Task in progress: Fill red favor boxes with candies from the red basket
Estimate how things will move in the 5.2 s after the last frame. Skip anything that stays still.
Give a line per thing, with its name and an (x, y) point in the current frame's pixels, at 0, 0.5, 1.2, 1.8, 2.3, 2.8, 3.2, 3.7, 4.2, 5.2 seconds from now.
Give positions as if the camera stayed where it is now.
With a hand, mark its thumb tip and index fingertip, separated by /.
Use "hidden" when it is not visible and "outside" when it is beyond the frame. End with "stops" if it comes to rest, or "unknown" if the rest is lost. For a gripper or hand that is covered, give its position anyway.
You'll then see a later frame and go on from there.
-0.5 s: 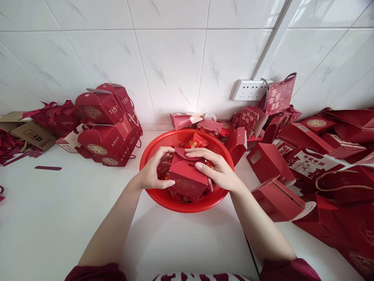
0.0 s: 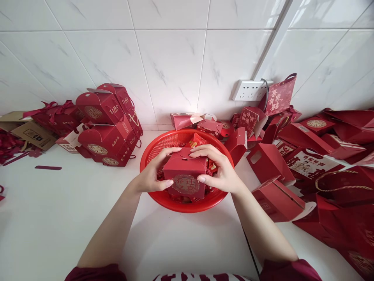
red favor box with gold emblem: (185, 173) (183, 181) (179, 163) (181, 178) (226, 189) (299, 208) (248, 159) (210, 153) hidden (81, 124)
left hand: (175, 182)/(182, 150) (180, 190)/(184, 167) (181, 181)/(175, 151) (177, 177)/(178, 154) (214, 249)/(223, 229) (260, 260)/(265, 233) (244, 193)/(229, 147) (204, 169)/(212, 143) unknown
right hand: (194, 180)/(191, 158) (193, 191)/(188, 171) (191, 178)/(180, 163) (195, 183)/(184, 164) (239, 203)/(227, 176) (330, 239)/(295, 195) (245, 165)/(249, 146) (206, 172)/(213, 147) (232, 159)/(227, 148) (227, 161)/(221, 160)

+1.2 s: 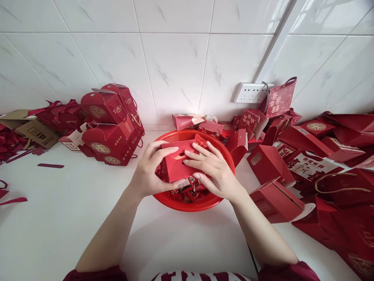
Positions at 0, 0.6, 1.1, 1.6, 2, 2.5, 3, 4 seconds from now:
red favor box with gold emblem: (182, 162) (184, 176) (227, 187) (297, 204) (249, 158) (212, 152) hidden (85, 123)
left hand: (183, 179)/(178, 150) (179, 175)/(180, 153) (216, 242)/(225, 223) (260, 254)/(264, 227) (244, 191)/(230, 146) (205, 168)/(213, 143) unknown
right hand: (193, 177)/(182, 162) (196, 181)/(186, 162) (240, 200)/(228, 174) (325, 233)/(293, 192) (246, 164)/(249, 146) (208, 170)/(214, 146) (233, 158)/(229, 148) (228, 161)/(222, 159)

